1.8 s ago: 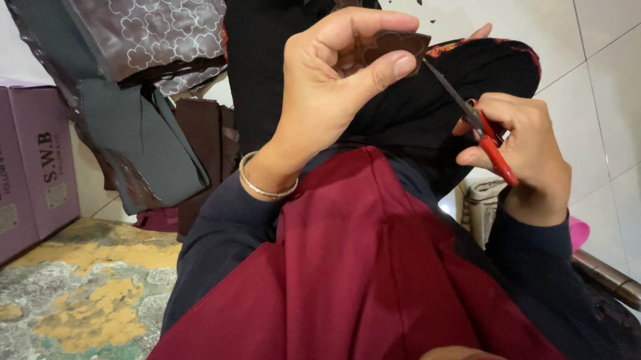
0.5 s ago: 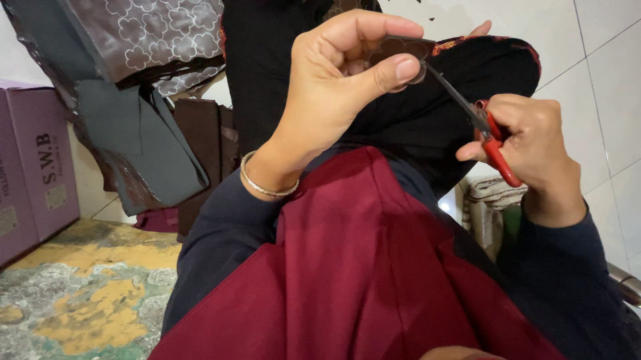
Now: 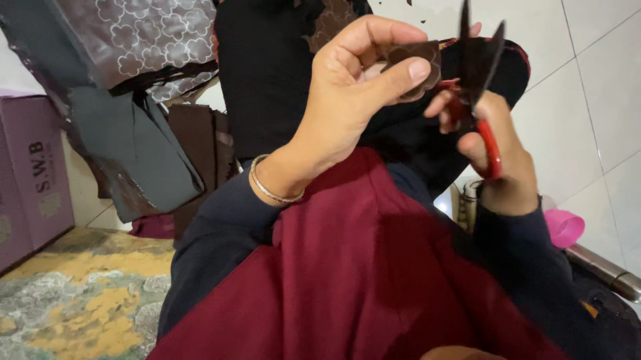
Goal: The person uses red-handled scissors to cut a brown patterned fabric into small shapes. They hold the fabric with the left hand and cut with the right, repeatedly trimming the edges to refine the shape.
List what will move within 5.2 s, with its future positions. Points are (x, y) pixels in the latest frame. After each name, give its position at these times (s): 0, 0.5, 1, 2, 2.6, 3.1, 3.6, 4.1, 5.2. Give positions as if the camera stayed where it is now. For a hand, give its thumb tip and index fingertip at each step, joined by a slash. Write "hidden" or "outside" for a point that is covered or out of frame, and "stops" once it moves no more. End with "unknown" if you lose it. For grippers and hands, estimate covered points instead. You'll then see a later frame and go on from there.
red-handled scissors: (471, 100) (450, 111) (450, 110) (443, 107) (447, 109) (444, 108) (448, 108) (445, 111) (440, 109)
small brown flower-shaped fabric piece: (414, 68) (421, 73) (420, 79) (417, 78) (420, 77) (420, 76) (393, 59) stops
left hand: (416, 67)/(415, 46) (421, 72)/(410, 55) (420, 76)/(405, 58) (417, 74)/(402, 62) (420, 75)/(406, 62) (421, 73)/(413, 59) (406, 61)/(402, 43) (410, 66)/(393, 30) (413, 60)/(396, 28)
right hand: (477, 148)/(440, 93) (467, 155)/(411, 111) (469, 152)/(412, 111) (456, 140)/(408, 110) (465, 150)/(421, 114) (461, 153)/(411, 121) (444, 154)/(432, 121) (449, 158)/(423, 114) (449, 153)/(432, 140)

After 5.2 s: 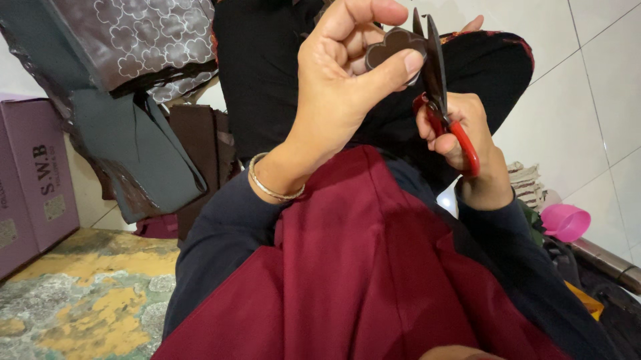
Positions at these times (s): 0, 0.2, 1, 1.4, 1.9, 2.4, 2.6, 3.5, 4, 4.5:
red-handled scissors: (441, 105) (442, 105) (481, 59) (468, 42) (415, 35) (402, 44) (406, 44) (407, 55) (415, 102) (418, 108)
small brown flower-shaped fabric piece: (395, 53) (395, 52) (413, 54) (411, 39) (377, 26) (370, 35) (378, 29) (366, 42) (368, 21) (380, 28)
left hand: (412, 56)/(395, 24) (413, 56)/(396, 21) (420, 57)/(428, 43) (387, 20)/(405, 25) (378, 20)/(384, 1) (378, 33)/(369, 6) (382, 30)/(374, 15) (376, 38)/(379, 22) (381, 29)/outside (390, 40)/(384, 0)
right hand: (450, 149)/(432, 136) (450, 147)/(433, 137) (433, 68)/(428, 60) (427, 42)/(426, 48) (383, 17)/(381, 21) (370, 21)/(372, 27) (379, 20)/(376, 30) (378, 52)/(376, 55) (400, 122)/(403, 120) (397, 134)/(406, 129)

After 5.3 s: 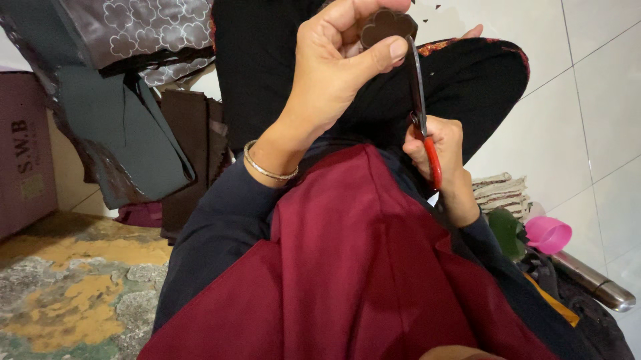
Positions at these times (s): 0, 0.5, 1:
red-handled scissors: (421, 122) (427, 115) (433, 112)
small brown flower-shaped fabric piece: (389, 32) (396, 42) (408, 70)
left hand: (397, 46)/(395, 12) (392, 43)/(396, 21) (409, 64)/(406, 43)
right hand: (406, 147)/(414, 148) (415, 145)/(404, 128) (438, 149)/(403, 130)

